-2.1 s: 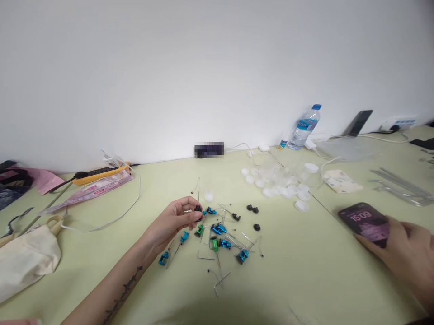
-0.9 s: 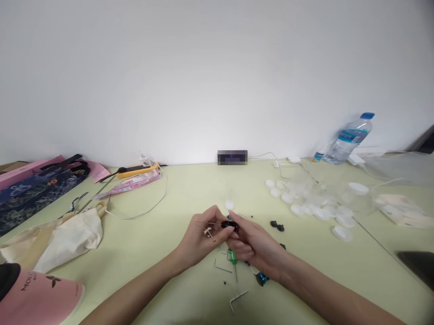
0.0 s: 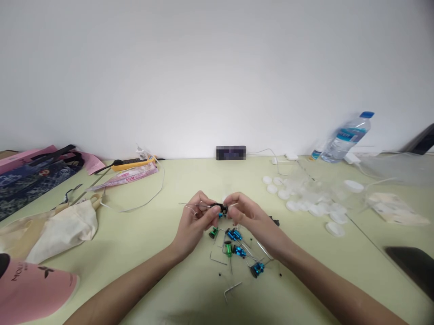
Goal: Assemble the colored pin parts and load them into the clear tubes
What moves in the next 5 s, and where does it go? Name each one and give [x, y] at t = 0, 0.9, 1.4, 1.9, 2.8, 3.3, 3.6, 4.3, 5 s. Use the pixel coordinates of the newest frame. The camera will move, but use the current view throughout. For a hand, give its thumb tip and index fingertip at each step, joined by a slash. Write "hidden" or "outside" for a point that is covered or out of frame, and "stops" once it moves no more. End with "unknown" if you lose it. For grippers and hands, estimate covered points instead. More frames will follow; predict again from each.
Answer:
black pin body with wire: [218, 208] [218, 208] [217, 207] [217, 209] [216, 208] [216, 207] [219, 212] [217, 208] [192, 221]
left hand: [219, 207]/[213, 209] [219, 207]/[213, 209] [217, 206]/[213, 207] [217, 208]/[211, 208] [217, 208]/[211, 208] [214, 202]/[211, 208] [219, 210]/[214, 211] [215, 200]/[211, 215] [197, 214]/[185, 222]
right hand: [229, 207]/[227, 211] [225, 213]/[223, 209] [228, 211]/[224, 201] [233, 201]/[225, 214] [231, 203]/[228, 217] [228, 220]/[221, 213] [230, 206]/[227, 227] [233, 219]/[219, 217] [258, 213]/[256, 216]

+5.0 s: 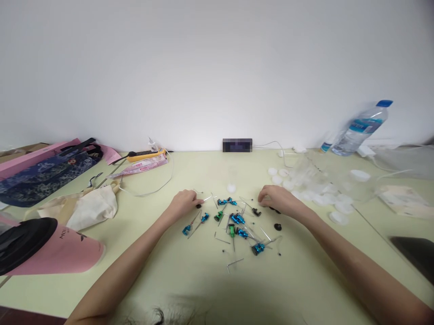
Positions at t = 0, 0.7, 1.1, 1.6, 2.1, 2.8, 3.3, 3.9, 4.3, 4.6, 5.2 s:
blue pin body with wire: [222, 202] [226, 202] [223, 197] [235, 200] [239, 205] [237, 200] [231, 191] [228, 190] [229, 192] [230, 194] [236, 199]
black thumb screw: hidden hidden hidden [238, 200] [244, 209] [242, 200] [236, 191] [234, 192] [235, 193] [237, 195] [242, 200]
left hand: [204, 200]/[193, 206] [223, 204]/[221, 206] [223, 200]/[224, 200] [232, 197]/[228, 194] [240, 206]/[237, 201] [238, 200]/[230, 201] [229, 190]/[225, 195] [226, 188]/[221, 193] [227, 191]/[222, 195] [228, 192]/[223, 195] [235, 199]/[229, 200]
right hand: [262, 200]/[260, 203] [296, 176]/[271, 166] [297, 168]/[278, 159] [290, 176]/[272, 165] [245, 194]/[240, 218] [242, 200]/[243, 203] [250, 204]/[250, 167] [281, 228]/[316, 191] [286, 224]/[316, 205] [284, 218]/[289, 204] [238, 210]/[237, 200]

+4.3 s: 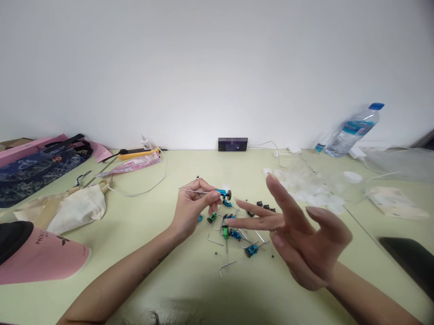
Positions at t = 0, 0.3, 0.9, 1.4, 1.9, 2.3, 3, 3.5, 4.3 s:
blue pin body with wire: [222, 193] [223, 195] [229, 201] [231, 204] [228, 199] [229, 198] [230, 200] [227, 197] [200, 208]
black thumb screw: [229, 195] [230, 197] [236, 202] [237, 205] [236, 202] [237, 199] [237, 201] [235, 200] [256, 198]
left hand: [220, 192]/[214, 196] [221, 194]/[216, 197] [228, 201]/[222, 202] [230, 202]/[222, 203] [228, 199]/[222, 201] [228, 198]/[223, 201] [228, 197]/[222, 200] [226, 193]/[223, 202] [207, 204]/[196, 209]
right hand: [280, 230]/[314, 213] [278, 223]/[284, 211] [231, 212]/[230, 202] [240, 200]/[238, 212] [234, 205]/[237, 202] [234, 207]/[239, 187] [236, 204]/[233, 195] [236, 203]/[233, 207] [254, 194]/[254, 200]

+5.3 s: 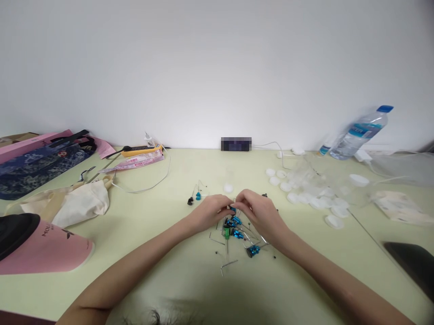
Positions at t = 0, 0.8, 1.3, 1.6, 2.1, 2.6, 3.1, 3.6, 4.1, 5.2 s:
blue pin body with wire: [232, 209] [236, 210] [237, 203] [236, 201] [234, 198] [235, 200] [236, 201] [233, 198] [231, 196] [216, 189]
black thumb screw: hidden [241, 210] [241, 202] [240, 201] [239, 198] [241, 200] [242, 201] [241, 198] [236, 196] [248, 188]
left hand: [235, 211]/[234, 212] [240, 216]/[237, 211] [232, 199]/[227, 202] [232, 199]/[227, 201] [232, 198]/[226, 199] [232, 199]/[227, 200] [232, 199]/[227, 200] [232, 197]/[226, 200] [230, 191]/[225, 199] [217, 184]/[212, 191]
right hand: [236, 200]/[240, 206] [236, 196]/[246, 217] [242, 193]/[239, 211] [241, 195]/[240, 203] [239, 203]/[239, 195] [242, 199]/[239, 193] [243, 194]/[241, 204] [238, 207]/[238, 191] [241, 202]/[236, 204] [253, 191]/[243, 189]

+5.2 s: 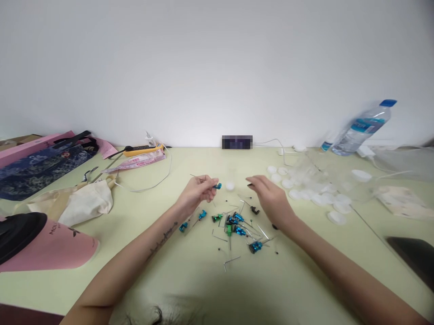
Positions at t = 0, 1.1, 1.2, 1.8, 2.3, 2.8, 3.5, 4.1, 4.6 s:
blue pin body with wire: [218, 186] [205, 202] stops
blue pin body with wire: [256, 246] [256, 246] [256, 246] [257, 221] [280, 240] [262, 231] [260, 225] [263, 227] [259, 221]
black thumb screw: [252, 249] [252, 249] [251, 248] [260, 218] hidden hidden [263, 226] [263, 224] [262, 222]
left hand: [219, 182]/[214, 189] [232, 222]/[232, 222] [237, 234]/[237, 235] [259, 235]/[257, 221] [255, 224]/[253, 236] [269, 246]/[253, 236] [257, 215]/[246, 232] [259, 218]/[247, 235] [256, 214]/[244, 231]
right hand: [255, 188]/[245, 187] [259, 225]/[261, 229] [265, 239]/[255, 238] [259, 220]/[261, 219] [269, 224]/[286, 231] [261, 216]/[266, 233] [256, 229]/[259, 219] [264, 221]/[262, 229] [261, 226]/[260, 210]

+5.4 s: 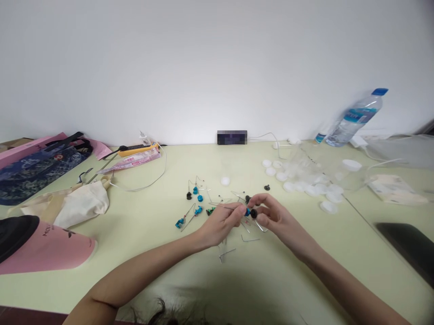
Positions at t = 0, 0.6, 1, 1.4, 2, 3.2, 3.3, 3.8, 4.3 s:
blue pin body with wire: [248, 212] [245, 213] [232, 204] hidden hidden [208, 201] hidden hidden hidden
blue pin body with wire: hidden hidden [227, 225] [227, 225] [229, 238] [248, 210] [246, 208] stops
green pin body with wire: hidden hidden [221, 224] [221, 224] [220, 226] [215, 241] stops
black thumb screw: [254, 213] [251, 214] [273, 190] [272, 192] stops
left hand: [246, 204]/[236, 222] [246, 203]/[234, 220] [232, 196]/[217, 206] [212, 199]/[205, 206] [231, 215]/[215, 220] [238, 209]/[239, 209] [240, 209]/[239, 207] [241, 210]/[238, 207] [239, 210]/[237, 209]
right hand: [255, 212]/[252, 205] [251, 214]/[249, 222] [274, 193]/[271, 193] [262, 201]/[256, 200] [234, 235]/[230, 236] [254, 205]/[253, 215] [253, 208]/[252, 208] [251, 210]/[252, 198] [252, 208]/[250, 208]

